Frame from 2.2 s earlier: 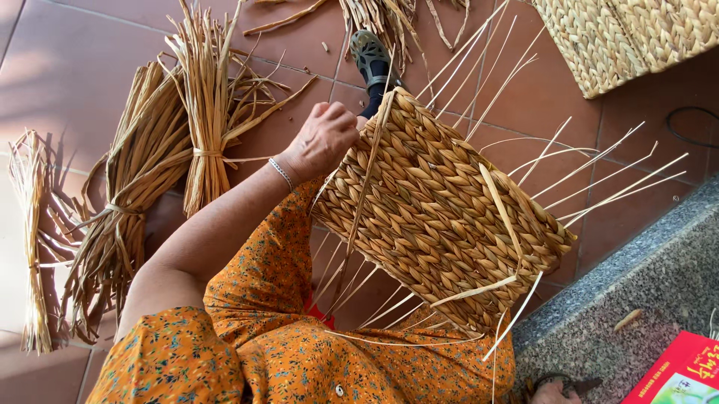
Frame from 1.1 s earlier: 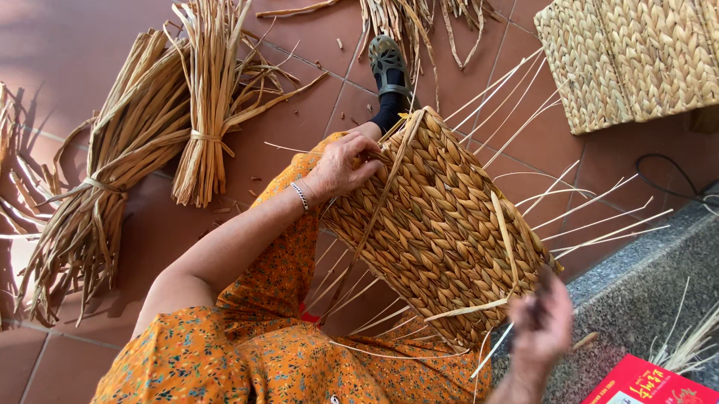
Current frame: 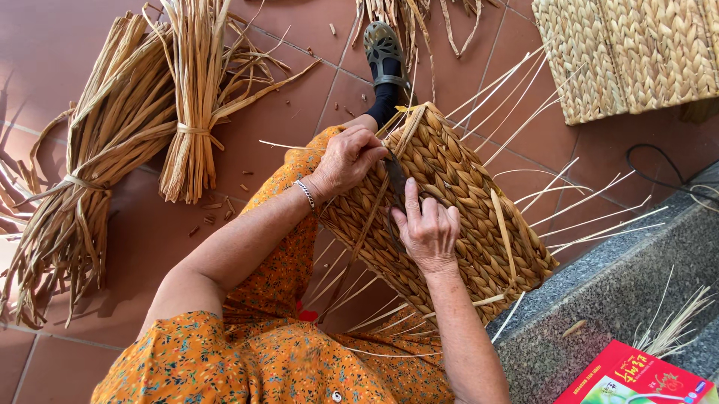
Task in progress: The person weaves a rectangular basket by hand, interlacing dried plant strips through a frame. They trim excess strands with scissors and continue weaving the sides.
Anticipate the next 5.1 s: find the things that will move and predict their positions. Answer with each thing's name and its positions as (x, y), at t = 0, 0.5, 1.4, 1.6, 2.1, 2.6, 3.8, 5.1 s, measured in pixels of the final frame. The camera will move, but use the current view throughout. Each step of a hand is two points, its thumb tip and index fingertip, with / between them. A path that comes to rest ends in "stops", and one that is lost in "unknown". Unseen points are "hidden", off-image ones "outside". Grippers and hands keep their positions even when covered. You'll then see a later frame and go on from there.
woven basket with yellow wire frame: (438, 219) (441, 221) (431, 217) (427, 214) (420, 215) (415, 214) (407, 212) (367, 195)
black metal scissors: (401, 191) (413, 204) (433, 252) (425, 255) (419, 249) (416, 225) (470, 320) (515, 358)
left hand: (385, 151)/(375, 147) (390, 143)/(388, 136) (382, 145)/(388, 139) (378, 149)/(382, 145) (375, 148)/(384, 136) (386, 147)/(393, 147) (373, 139)/(370, 117) (339, 96)/(340, 97)
right hand: (394, 212)/(411, 181) (399, 223)/(424, 191) (418, 265)/(444, 240) (409, 269)/(435, 244) (409, 262)/(433, 240) (408, 234)/(428, 213) (455, 320)/(483, 307) (500, 291)/(501, 287)

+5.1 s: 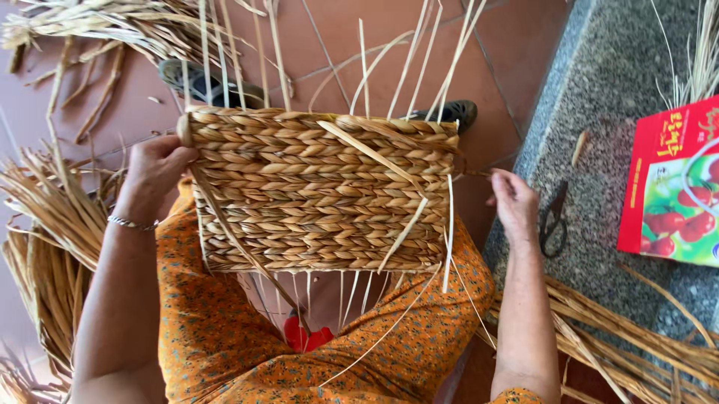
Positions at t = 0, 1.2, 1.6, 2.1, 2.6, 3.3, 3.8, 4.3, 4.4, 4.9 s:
woven basket with yellow wire frame: (324, 189) (331, 30) (334, 163) (319, 205) (308, 210) (307, 211) (305, 212) stops
black metal scissors: (554, 221) (554, 221) (554, 221) (554, 221) (556, 210) (556, 328) (415, 334) (414, 328) (418, 331) (565, 270)
left hand: (198, 147)/(203, 146) (63, 125)/(67, 88) (194, 251)/(157, 207) (182, 276)/(181, 256) (29, 371)/(14, 361) (374, 287)/(364, 277) (372, 281)/(368, 285) (373, 285)/(370, 289) (376, 287)/(374, 287) (268, 296)/(275, 279)
right hand: (492, 172)/(495, 166) (602, 121)/(568, 94) (478, 200)/(485, 187) (486, 229)/(491, 228) (553, 225)/(566, 214) (584, 374)/(541, 311) (436, 325)/(393, 319) (429, 311)/(389, 312) (430, 317)/(395, 313) (545, 264)/(563, 249)

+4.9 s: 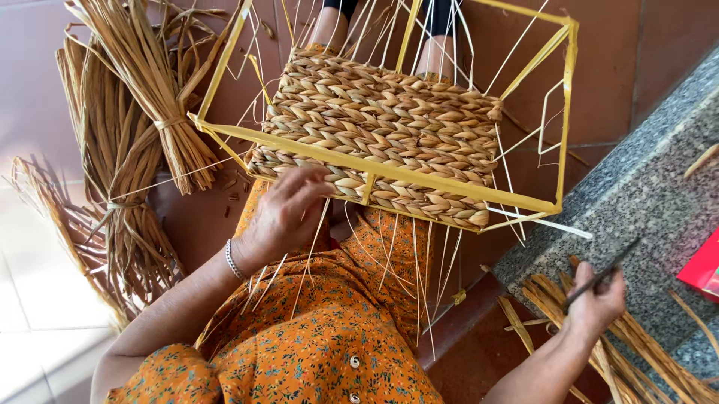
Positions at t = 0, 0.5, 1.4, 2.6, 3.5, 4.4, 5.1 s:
woven basket with yellow wire frame: (382, 132) (373, 126) (381, 126) (389, 127) (397, 134) (400, 135) (390, 130)
black metal scissors: (601, 277) (601, 244) (601, 260) stops
left hand: (316, 200)/(330, 184) (409, 198)/(435, 170) (434, 184)/(445, 173) (407, 172)/(414, 156) (369, 150)/(365, 135) (339, 139)/(333, 135) (315, 128)/(308, 127)
right hand: (582, 266)/(606, 258) (587, 244)/(635, 237) (474, 191)/(481, 179) (430, 164)/(431, 157) (383, 160)/(393, 145) (380, 149)/(390, 147) (392, 144)/(403, 146)

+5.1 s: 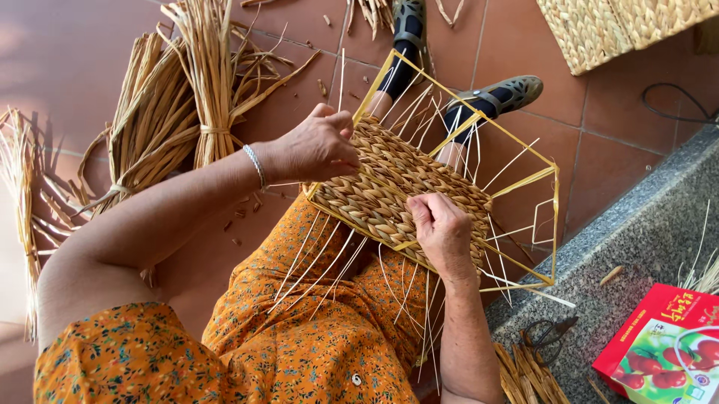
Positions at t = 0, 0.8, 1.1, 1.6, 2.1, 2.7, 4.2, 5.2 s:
left hand: (353, 171)/(347, 168) (329, 162)/(347, 152) (328, 136)/(312, 97) (352, 163)/(349, 151) (346, 155)/(339, 154) (341, 166)/(350, 167) (342, 129)/(336, 136) (355, 101)/(346, 106)
right hand: (411, 201)/(417, 205) (425, 195)/(429, 197) (426, 195)/(430, 198) (425, 196)/(430, 198) (418, 195)/(424, 199) (420, 195)/(424, 198) (395, 205)/(401, 206) (389, 203)/(397, 204)

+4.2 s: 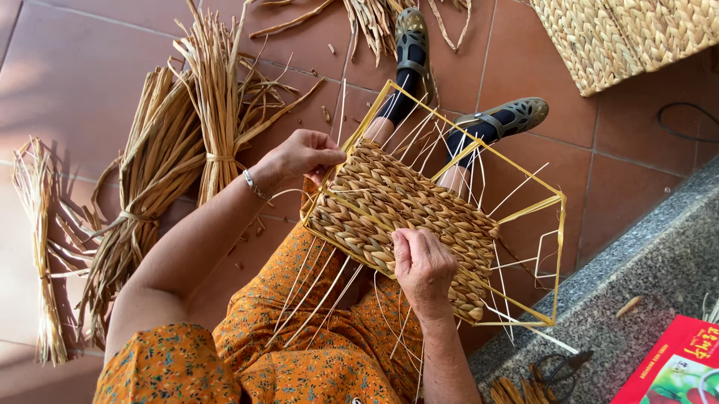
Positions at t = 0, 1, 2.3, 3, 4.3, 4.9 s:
woven basket with yellow wire frame: (407, 222) (407, 221) (404, 217) (408, 215) (400, 213) (395, 210)
left hand: (344, 156)/(338, 162) (357, 127)/(349, 132) (365, 92)/(365, 91) (393, 257)/(410, 250) (406, 257)/(406, 247) (392, 250)/(396, 246)
right hand: (396, 233)/(402, 235) (389, 232)/(397, 233) (372, 232)/(381, 233) (444, 265)/(458, 260) (372, 260)/(387, 249) (368, 254)/(384, 253)

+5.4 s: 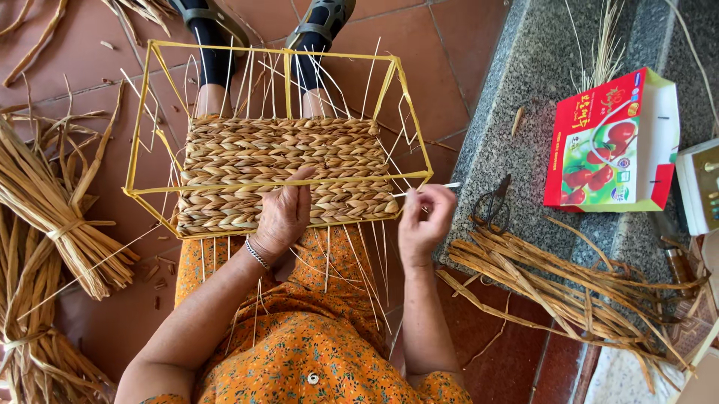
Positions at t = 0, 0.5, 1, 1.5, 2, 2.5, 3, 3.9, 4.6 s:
left hand: (304, 187)/(308, 172) (309, 186)/(314, 166) (314, 191)/(314, 185) (312, 220)/(316, 213) (219, 251)/(214, 242) (208, 212)/(205, 199) (197, 225)/(194, 209) (190, 221)/(186, 205) (186, 223)/(183, 207)
right hand: (414, 190)/(423, 193) (397, 183)/(402, 187) (404, 197)/(408, 199) (390, 206)/(396, 205) (403, 216)/(416, 202) (403, 195)/(406, 185) (395, 195)/(401, 178) (387, 209)/(395, 190) (422, 178)/(418, 177)

